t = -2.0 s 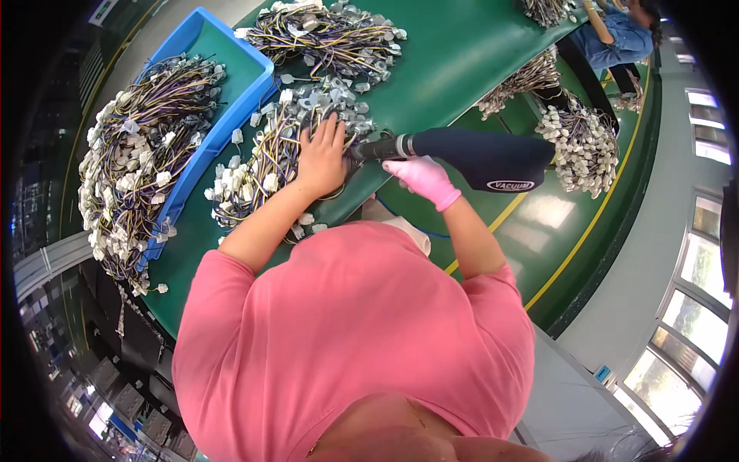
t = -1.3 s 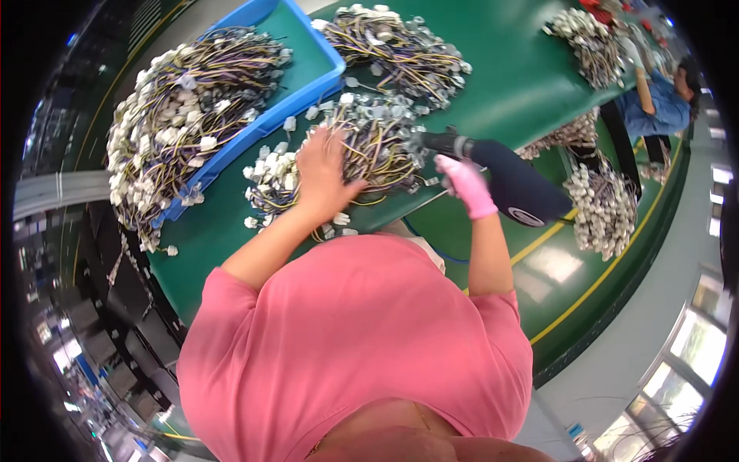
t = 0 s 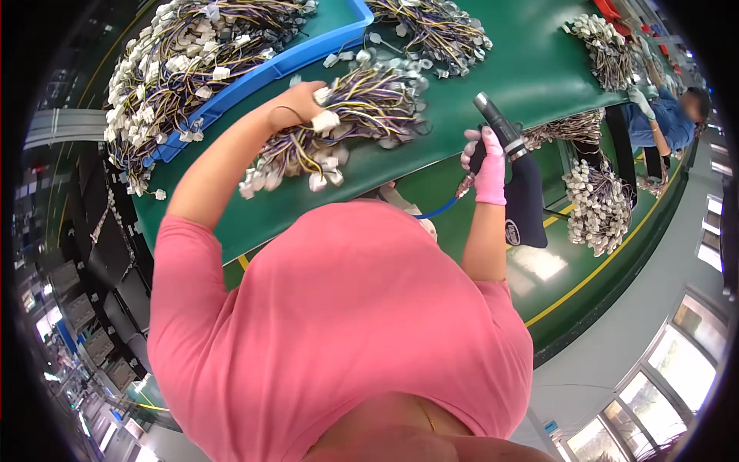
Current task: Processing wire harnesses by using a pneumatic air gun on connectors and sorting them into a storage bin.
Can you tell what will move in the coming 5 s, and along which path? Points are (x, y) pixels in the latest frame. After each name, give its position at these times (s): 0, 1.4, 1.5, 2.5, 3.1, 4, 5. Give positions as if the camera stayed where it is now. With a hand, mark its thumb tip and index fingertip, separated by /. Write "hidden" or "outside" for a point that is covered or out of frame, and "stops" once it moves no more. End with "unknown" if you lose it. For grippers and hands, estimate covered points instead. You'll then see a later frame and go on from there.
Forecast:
pneumatic vacuum gun with dark bag: (512, 150) (498, 131) (500, 132) (519, 146) (462, 89) (412, 159) (451, 122)
wire harness bundle with white connectors: (335, 121) (244, 38) (245, 36) hidden hidden hidden hidden
wire harness bundle with white connectors: (430, 29) (430, 29) (430, 29) (460, 37) (296, 141) (287, 143) (287, 143)
left hand: (328, 123)/(330, 95) (237, 41)/outside (237, 43)/outside (442, 31)/(450, 14) (271, 155)/(260, 128) (322, 180)/(321, 151) (344, 166)/(339, 145)
right hand: (488, 128)/(469, 135) (474, 110)/(456, 119) (472, 109)/(454, 118) (499, 118)/(480, 124) (418, 112)/(426, 125) (363, 176)/(360, 181) (390, 120)/(391, 136)

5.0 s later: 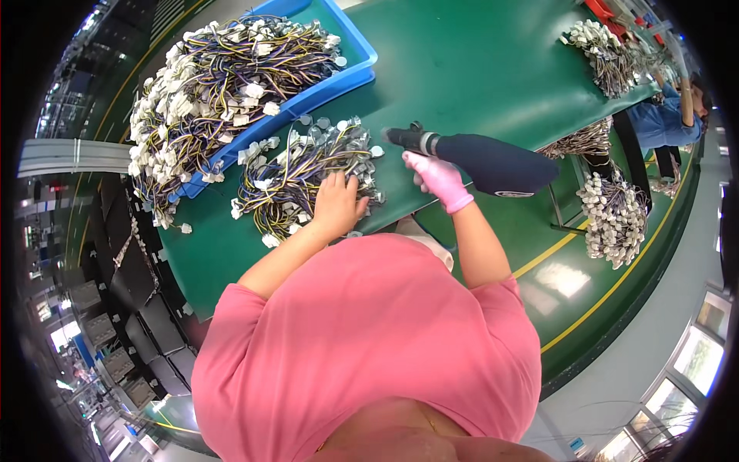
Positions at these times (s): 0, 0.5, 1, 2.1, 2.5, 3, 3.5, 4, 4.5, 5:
pneumatic vacuum gun with dark bag: (460, 152) (436, 139) (422, 127) (427, 133) (433, 132) (481, 137) (500, 157) (476, 163) (479, 164) (485, 158)
wire harness bundle with white connectors: (306, 179) (306, 179) (306, 179) (306, 179) (306, 179) (306, 179) (313, 191) (283, 142) outside (273, 13)
left hand: (361, 201)/(354, 181) (344, 158)/(323, 140) (346, 153)/(337, 138) (319, 129)/(306, 120) (359, 149)/(355, 133) (373, 153)/(378, 124) (295, 216)/(293, 178) (277, 116)/(290, 88) outside (260, 9)/outside
right hand: (401, 156)/(403, 170) (392, 160)/(401, 173) (381, 155)/(396, 167) (392, 155)/(402, 168) (392, 157)/(401, 171) (432, 148)/(436, 160) (457, 155)/(455, 169) (436, 165)/(435, 179) (439, 167)/(437, 180) (444, 170)/(441, 183)

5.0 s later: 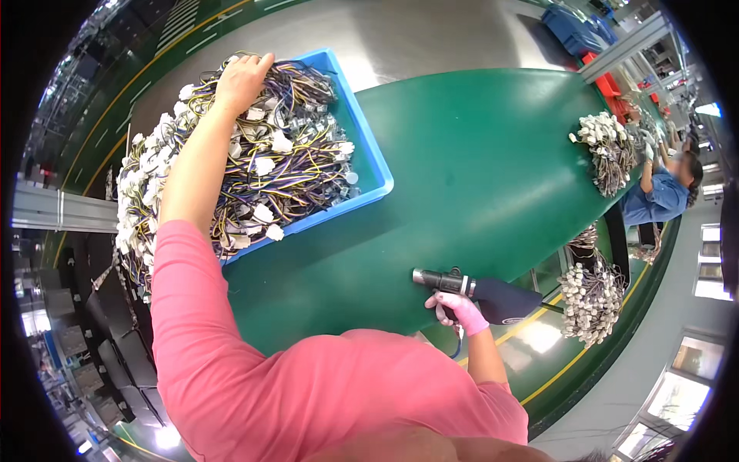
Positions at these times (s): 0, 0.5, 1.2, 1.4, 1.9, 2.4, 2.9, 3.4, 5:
pneumatic vacuum gun with dark bag: (479, 291) (473, 290) (458, 230) (465, 239) stops
wire harness bundle with white connectors: (277, 98) (261, 101) hidden hidden hidden hidden hidden hidden hidden
wire harness bundle with white connectors: hidden hidden (592, 299) (592, 299) (592, 299) (592, 299) (591, 294) (582, 294) (632, 281)
left hand: (262, 82)/(268, 62) (282, 93)/(288, 65) (320, 298)/(314, 280) unknown
right hand: (439, 294)/(433, 304) (433, 292)/(429, 301) (436, 259)/(439, 243) (496, 297)/(500, 284) (547, 299)/(549, 296) (587, 280)/(593, 277) (614, 285)/(616, 290) (600, 290)/(600, 292) (611, 300)/(612, 293)

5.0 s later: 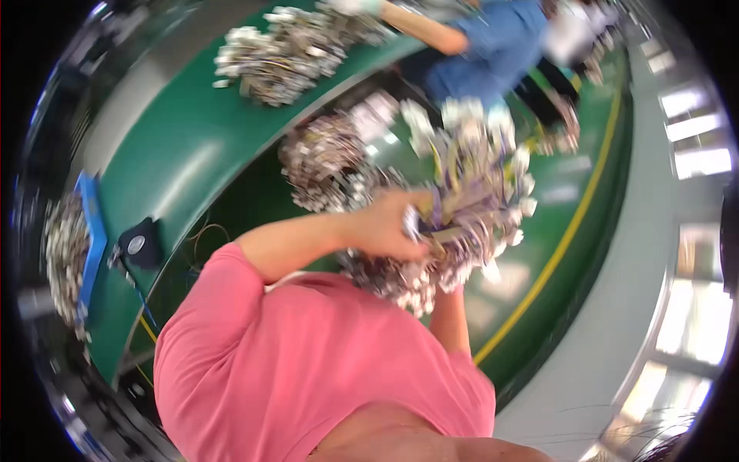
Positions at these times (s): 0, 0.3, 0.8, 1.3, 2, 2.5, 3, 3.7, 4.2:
pneumatic vacuum gun with dark bag: (133, 248) (133, 248) (133, 248) (127, 250) (119, 195) (126, 268) (149, 287) (149, 298) (137, 273)
wire harness bundle with white connectors: (468, 191) (338, 194) (182, 285) (135, 382) (102, 287) (105, 315) stops
left hand: (422, 251)/(429, 217) (295, 229)/(306, 178) (166, 335)/(150, 314) (134, 397)/(126, 392) (94, 301)/(93, 301) (112, 326)/(101, 324) (129, 304)/(113, 294) (143, 311)/(132, 301) (135, 313)/(123, 302)
right hand: (455, 235)/(455, 222) (374, 233)/(370, 214) (231, 266)/(228, 267) (143, 292)/(142, 267) (125, 247)/(123, 225) (122, 285)/(121, 278) (147, 301)/(153, 300) (148, 307)/(153, 304) (140, 297)/(145, 294)

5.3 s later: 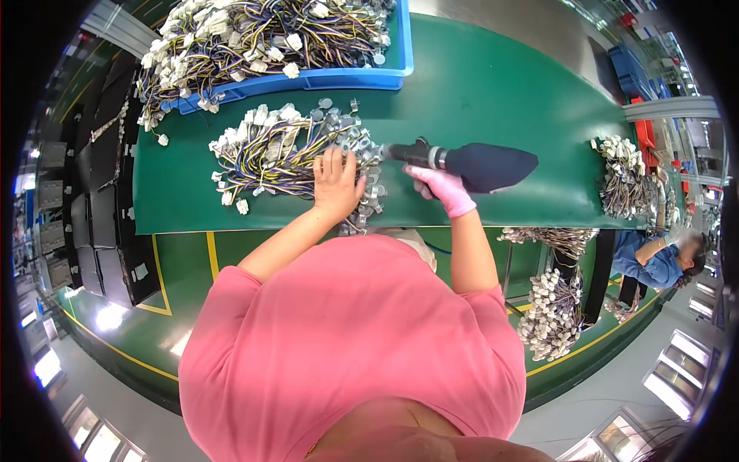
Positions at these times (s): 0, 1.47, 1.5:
pneumatic vacuum gun with dark bag: (460, 162) (431, 135) (435, 135)
left hand: (363, 175)/(349, 149) (352, 157)/(344, 138) (351, 158)/(343, 141)
right hand: (404, 176)/(410, 185) (387, 140)/(392, 151) (386, 142)/(391, 152)

